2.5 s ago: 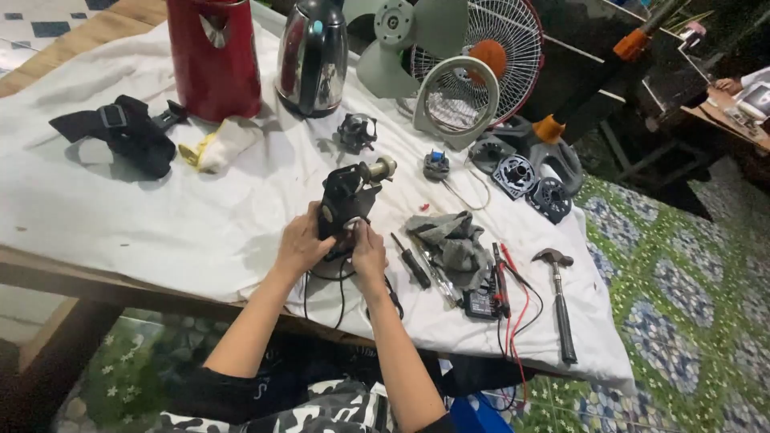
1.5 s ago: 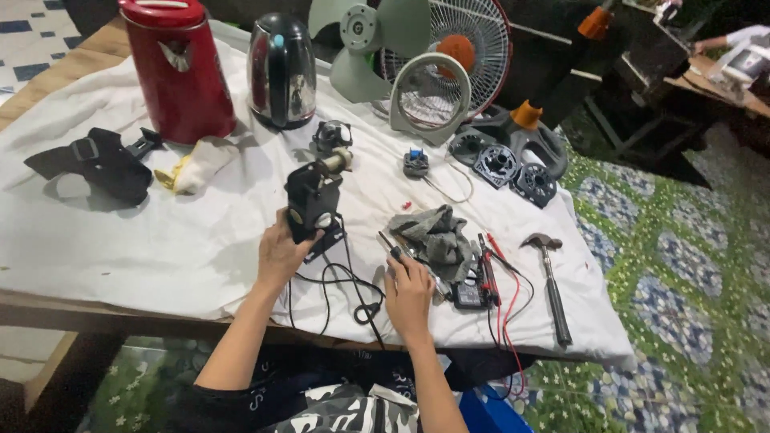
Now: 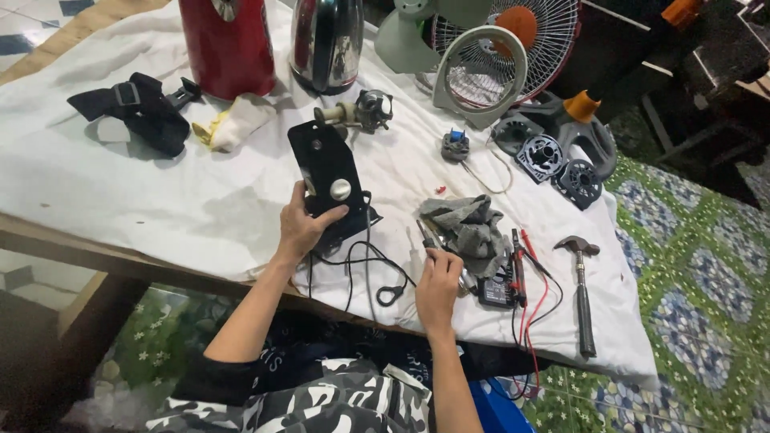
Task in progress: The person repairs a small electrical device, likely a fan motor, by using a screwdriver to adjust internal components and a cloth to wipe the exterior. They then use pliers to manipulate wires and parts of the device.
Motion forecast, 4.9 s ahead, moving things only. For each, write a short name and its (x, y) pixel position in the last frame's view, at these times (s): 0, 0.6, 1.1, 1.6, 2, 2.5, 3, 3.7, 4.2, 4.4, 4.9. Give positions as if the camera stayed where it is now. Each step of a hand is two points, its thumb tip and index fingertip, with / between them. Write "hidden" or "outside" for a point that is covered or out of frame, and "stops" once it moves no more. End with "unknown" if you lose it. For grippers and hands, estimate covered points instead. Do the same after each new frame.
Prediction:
black motor device with white knob and beige spool: (330, 178) (341, 214) (346, 219) (347, 218) (346, 218) (349, 220) (372, 238) stops
black-handled screwdriver: (431, 244) (413, 279) (398, 284) (396, 285) (395, 285) (394, 284) (404, 297) stops
left hand: (351, 208)/(319, 189) (347, 251)/(333, 227) (355, 260)/(334, 226) (355, 260)/(331, 229) (355, 258)/(332, 230) (358, 262)/(332, 232) (374, 275)/(343, 242) stops
right hand: (430, 260)/(427, 254) (412, 291)/(423, 277) (396, 296)/(405, 281) (396, 297)/(404, 282) (395, 296)/(404, 281) (402, 300)/(401, 281) (409, 310)/(412, 294) (412, 311)/(417, 296) (409, 312)/(416, 301) (412, 308)/(417, 304) (401, 313)/(410, 301)

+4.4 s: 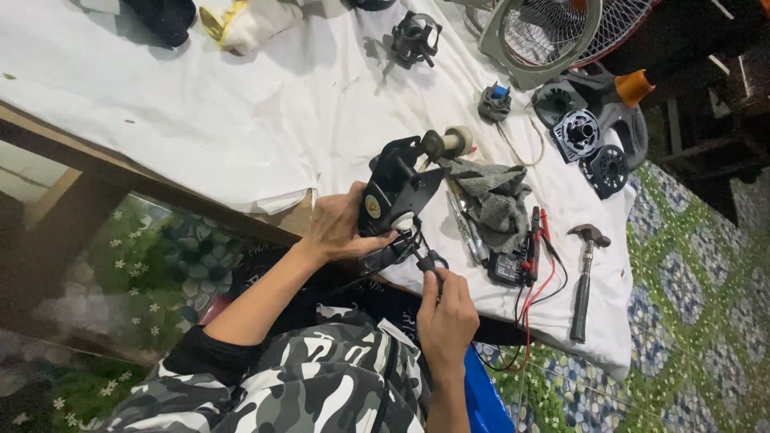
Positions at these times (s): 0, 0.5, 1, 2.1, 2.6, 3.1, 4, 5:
black motor device with white knob and beige spool: (401, 197) (400, 196) (398, 189) (368, 153) (385, 172) (379, 167) (377, 166) (375, 163)
black-handled screwdriver: (425, 263) (421, 264) (425, 267) (452, 213) stops
left hand: (396, 236)/(368, 194) (395, 237)/(369, 193) (394, 231)/(366, 190) (386, 200)/(344, 173) (389, 215)/(357, 182) (388, 212)/(352, 180) stops
right hand: (431, 277)/(434, 272) (418, 280)/(429, 268) (422, 272)/(423, 276) (405, 222)/(409, 215) (402, 226)/(408, 219) (399, 222)/(405, 215) (399, 214)/(406, 216) (401, 213)/(409, 211)

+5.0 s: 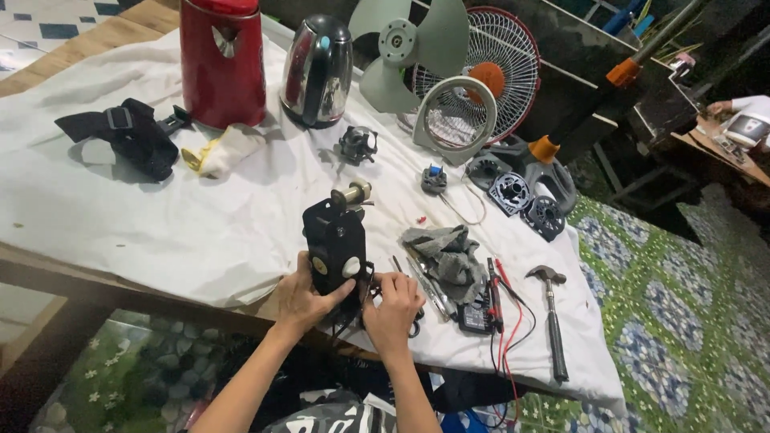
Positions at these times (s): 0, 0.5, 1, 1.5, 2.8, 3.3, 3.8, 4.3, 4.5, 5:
black motor device with white knob and beige spool: (337, 247) (337, 246) (340, 250) (347, 256) (348, 287) (347, 288) (347, 294) (353, 296) stops
left hand: (352, 283)/(317, 264) (351, 283)/(316, 264) (354, 285)/(319, 265) (357, 289)/(325, 267) (346, 298)/(349, 285) (358, 308)/(346, 281) (336, 309)/(338, 284) (343, 322)/(340, 289) (347, 314)/(341, 291) (351, 312)/(345, 291)
right hand: (367, 286)/(373, 283) (363, 283)/(371, 286) (366, 285)/(374, 291) (368, 289)/(372, 292) (384, 280)/(385, 276) (387, 285)/(396, 279) (390, 291)/(386, 286) (396, 290)/(391, 282) stops

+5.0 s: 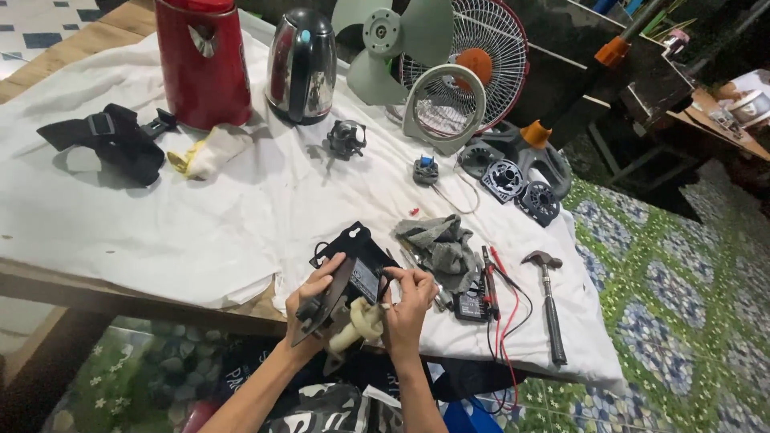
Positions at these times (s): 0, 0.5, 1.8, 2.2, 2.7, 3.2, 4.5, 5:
black motor device with white knob and beige spool: (344, 289) (350, 289) (359, 292) (350, 283) (315, 251) (326, 240) (125, 228) hidden
black cord with ring-shaped ends: (407, 317) (407, 317) (407, 317) (407, 317) (407, 317) (369, 282) (349, 274) (369, 315)
left hand: (341, 304)/(334, 283) (353, 298)/(338, 278) (351, 318)/(341, 288) (348, 303)/(333, 279) (327, 276)/(300, 260) (334, 273)/(304, 256) (166, 264)/(78, 251) unknown
right hand: (384, 280)/(386, 271) (384, 278)/(383, 276) (390, 288)/(388, 274) (377, 290)/(374, 274) (381, 288)/(385, 271) (381, 287)/(387, 272) (358, 293)/(365, 272) (280, 307)/(281, 283)

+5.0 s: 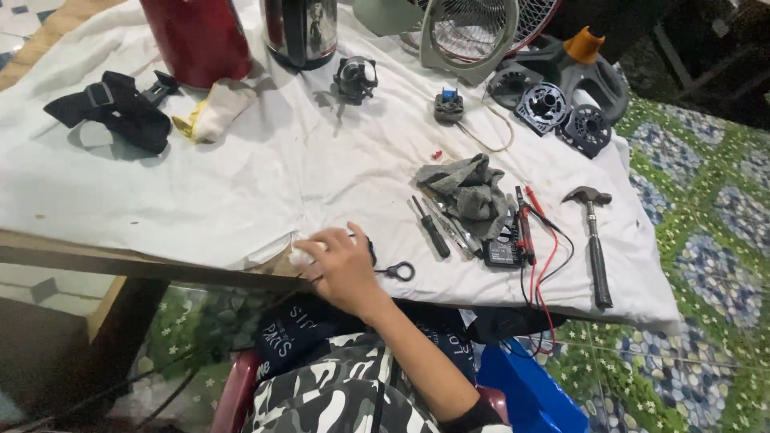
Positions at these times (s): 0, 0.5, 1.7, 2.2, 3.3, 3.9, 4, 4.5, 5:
black motor device with white knob and beige spool: hidden hidden (352, 192) (358, 212) (354, 215) (359, 206) (360, 206) (375, 185) (367, 191)
black cord with ring-shaped ends: (385, 271) (359, 277) (423, 350) (395, 312) (381, 317) (377, 298) (378, 299) (382, 302) (433, 278)
right hand: (293, 269)/(291, 245) (312, 378)/(319, 366) (433, 359)/(427, 341) (389, 316)/(382, 295) (400, 332)/(394, 316) (403, 329)/(394, 326) (403, 329)/(395, 325) (406, 330)/(396, 325) (455, 262)/(454, 248)

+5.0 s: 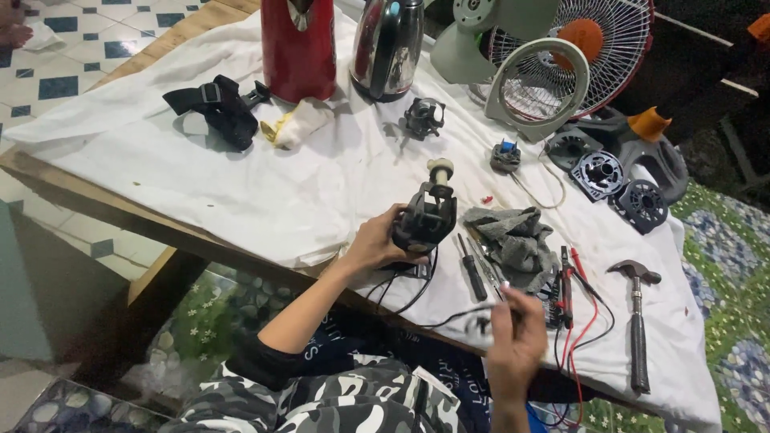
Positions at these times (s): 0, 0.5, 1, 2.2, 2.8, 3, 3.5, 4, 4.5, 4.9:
black-handled screwdriver: (470, 267) (470, 267) (470, 267) (470, 267) (470, 267) (471, 264) (482, 274) (475, 300) (446, 303) (446, 300)
black cord with ring-shaped ends: (472, 318) (447, 283) (448, 281) (450, 278) (448, 296) stops
left hand: (425, 262)/(416, 212) (422, 264)/(404, 208) (420, 266)/(402, 210) (420, 265)/(401, 212) (418, 266)/(403, 216) (422, 269)/(400, 217) (421, 270)/(406, 220) (413, 268)/(409, 218) (409, 273)/(407, 219) (402, 268)/(410, 220)
right hand: (499, 306)/(499, 292) (438, 283)/(448, 269) (431, 287)/(437, 275) (431, 287)/(435, 275) (458, 280)/(471, 267) (475, 280)/(481, 270) (486, 284)/(496, 281) (478, 323)/(486, 314) (451, 325)/(457, 311) (449, 317)/(455, 304)

